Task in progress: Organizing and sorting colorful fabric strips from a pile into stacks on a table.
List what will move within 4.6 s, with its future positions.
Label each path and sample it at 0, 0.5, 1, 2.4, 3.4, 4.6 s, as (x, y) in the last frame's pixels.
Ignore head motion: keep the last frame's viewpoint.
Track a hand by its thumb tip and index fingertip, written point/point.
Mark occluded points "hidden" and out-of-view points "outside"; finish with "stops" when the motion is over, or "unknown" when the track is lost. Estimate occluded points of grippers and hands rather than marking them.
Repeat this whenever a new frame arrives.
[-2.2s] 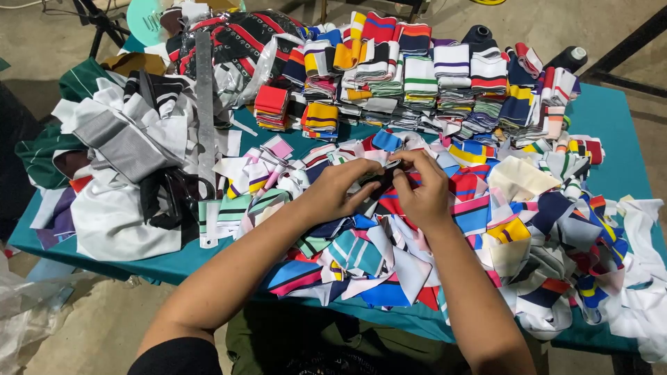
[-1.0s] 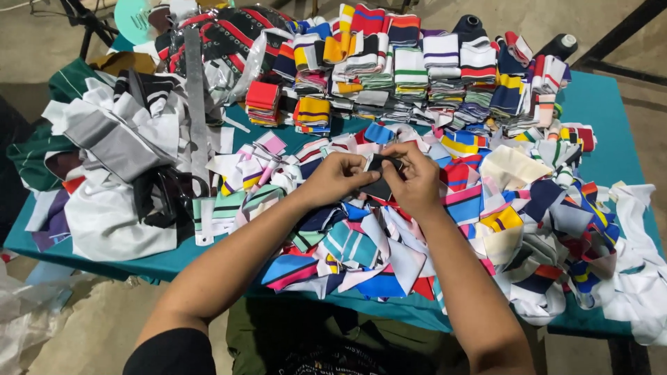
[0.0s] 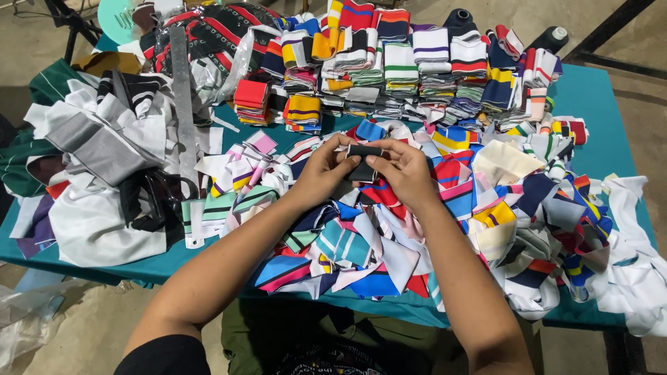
black fabric strip with white edge: (364, 161) (361, 163) (362, 163) (363, 154) (366, 155) (281, 95)
left hand: (358, 159)/(363, 150) (357, 162)/(360, 152) (352, 162)/(360, 152) (357, 155)/(361, 154) (362, 157)/(365, 150) (284, 91)/(282, 83)
right hand: (368, 160)/(367, 145) (370, 164)/(369, 155) (375, 160)/(368, 154) (372, 158)/(370, 152) (368, 165)/(363, 156) (293, 111)/(290, 107)

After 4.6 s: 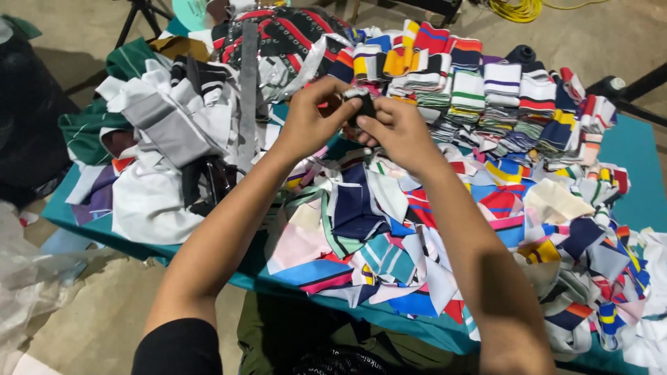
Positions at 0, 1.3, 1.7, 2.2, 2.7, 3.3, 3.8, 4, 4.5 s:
black fabric strip with white edge: (361, 105) (352, 106) (340, 99) (334, 101) (330, 100) (339, 107) stops
left hand: (360, 102)/(359, 94) (341, 110)/(341, 103) (325, 114)/(327, 101) (319, 113)/(318, 104) (319, 114)/(319, 106) (338, 113)/(337, 110) (352, 134)/(360, 120) (351, 126)/(358, 111) (410, 191)/(398, 189)
right hand: (360, 121)/(357, 116) (350, 120)/(361, 108) (343, 106)/(344, 94) (337, 109)/(338, 96) (331, 111)/(338, 107) (353, 137)/(359, 130) (380, 142)/(377, 118) (370, 144)/(366, 125) (426, 155)/(430, 114)

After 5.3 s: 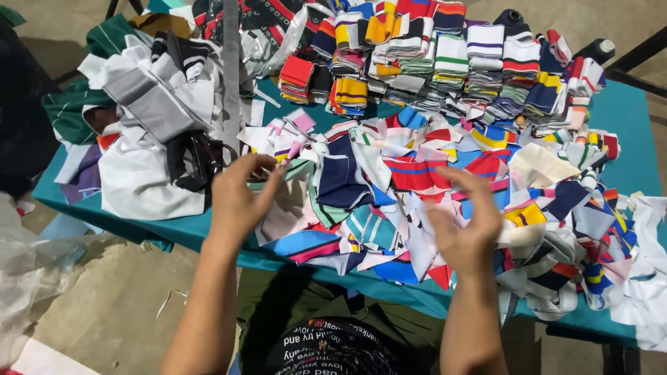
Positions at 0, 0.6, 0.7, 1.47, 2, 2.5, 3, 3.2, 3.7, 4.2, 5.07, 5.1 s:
pink and white fabric strip: (299, 124) (299, 124) (299, 124) (317, 118) (352, 176) (408, 226) (383, 252) (376, 265) (382, 223) (357, 212) (488, 212) (488, 208)
left hand: (282, 169)/(278, 164) (278, 124)/(277, 125) (287, 127)/(273, 113) (317, 123)/(316, 119) (434, 232)/(439, 214) (408, 219)/(406, 212) (379, 276)/(371, 274) (407, 276)/(395, 276) (384, 206)/(404, 209) (431, 246)/(448, 219) (384, 224)/(398, 198) (382, 222)/(394, 194)
right hand: (433, 202)/(439, 173) (393, 213)/(395, 202) (393, 215)/(395, 203) (393, 217)/(396, 205) (416, 238)/(423, 216) (454, 230)/(451, 227) (578, 177)/(568, 167) (509, 185)/(526, 183) (409, 260)/(409, 241) (424, 244)/(420, 236) (620, 199)/(615, 189) (610, 199)/(594, 188)

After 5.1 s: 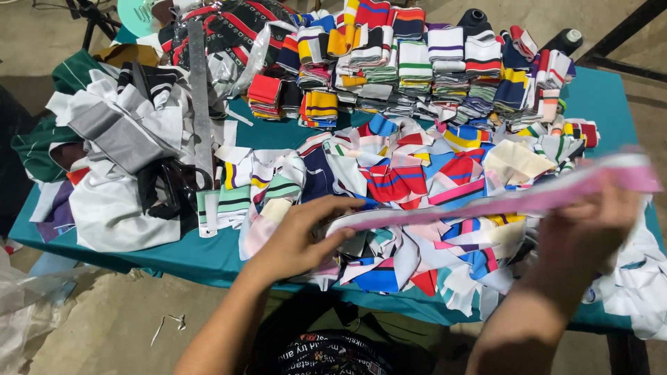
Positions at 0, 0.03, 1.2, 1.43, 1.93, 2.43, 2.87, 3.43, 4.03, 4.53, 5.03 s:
pink and white fabric strip: (459, 211) (458, 208) (424, 201) (411, 210) (414, 204) (466, 173) (429, 174) (400, 197) (387, 175) (365, 174) (355, 194)
left hand: (355, 233)/(366, 206) (353, 232)/(363, 202) (413, 209)/(443, 185) (413, 195)/(446, 180) (411, 196)/(411, 187) (424, 216)/(429, 198) (397, 202)/(419, 208) (400, 180)/(399, 207) (386, 140)/(391, 177) (331, 122)/(343, 137) (308, 199)/(299, 189)
right hand: (589, 186)/(585, 176) (579, 187)/(565, 177) (471, 176)/(419, 175) (424, 207)/(411, 193) (429, 215)/(419, 206) (500, 163)/(498, 120) (439, 166)/(432, 127) (400, 198)/(401, 159) (385, 207)/(383, 181) (388, 215)/(386, 213) (380, 211)/(373, 211)

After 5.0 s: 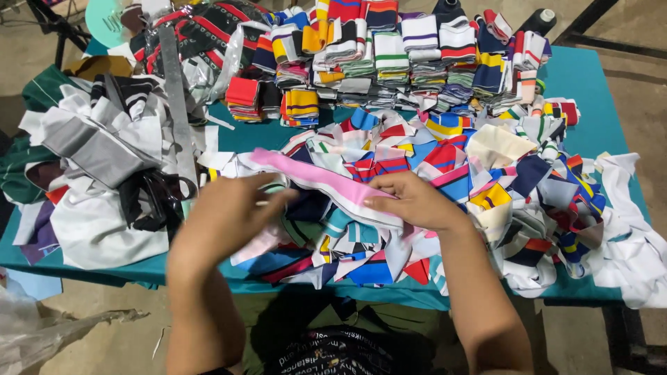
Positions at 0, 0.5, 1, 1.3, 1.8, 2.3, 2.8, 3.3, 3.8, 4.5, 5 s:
pink and white fabric strip: (339, 189) (378, 185) (374, 169) (374, 169) (375, 169) (380, 169) (386, 172) (382, 162) (367, 164) (374, 160) (356, 151)
left hand: (290, 197)/(282, 188) (366, 170)/(368, 172) (365, 167)/(361, 162) (368, 165)/(361, 162) (368, 163)/(365, 162) (368, 159)/(376, 151) (373, 175)/(373, 166) (369, 158)/(380, 159) (371, 160)/(365, 163) (361, 146)/(370, 143) (346, 133)/(358, 125)
right hand: (365, 204)/(357, 203) (387, 192)/(385, 187) (388, 170)/(385, 167) (388, 170)/(385, 171) (393, 170)/(389, 166) (389, 174)/(385, 167) (422, 148)/(422, 105) (394, 135)/(377, 131) (380, 165)/(373, 158) (390, 155)/(382, 148) (357, 191)/(364, 164)

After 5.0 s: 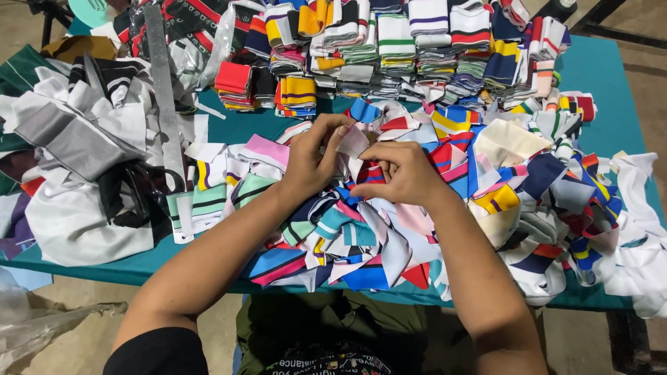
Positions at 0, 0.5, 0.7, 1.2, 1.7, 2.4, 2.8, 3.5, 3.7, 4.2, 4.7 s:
pink and white fabric strip: (352, 146) (356, 141) (356, 143) (356, 149) (373, 149) (372, 145) (379, 140) (356, 151) (358, 152) (377, 167) (372, 188)
left hand: (341, 126)/(355, 118) (330, 127)/(351, 121) (334, 130)/(353, 126) (361, 154)/(355, 158) (351, 151)/(371, 146) (361, 153)/(369, 152) (357, 151)/(365, 146) (365, 150)/(365, 142) (365, 150)/(368, 141) (341, 196)/(353, 189) (356, 206)/(352, 179)
right hand: (352, 189)/(360, 160) (376, 135)/(378, 137) (393, 131)/(379, 124) (391, 128)/(387, 118) (386, 147)/(378, 131) (383, 146)/(379, 126) (404, 133)/(408, 130) (373, 156)/(370, 146) (369, 147)/(373, 145) (451, 133)/(456, 137) (454, 190)/(456, 185)

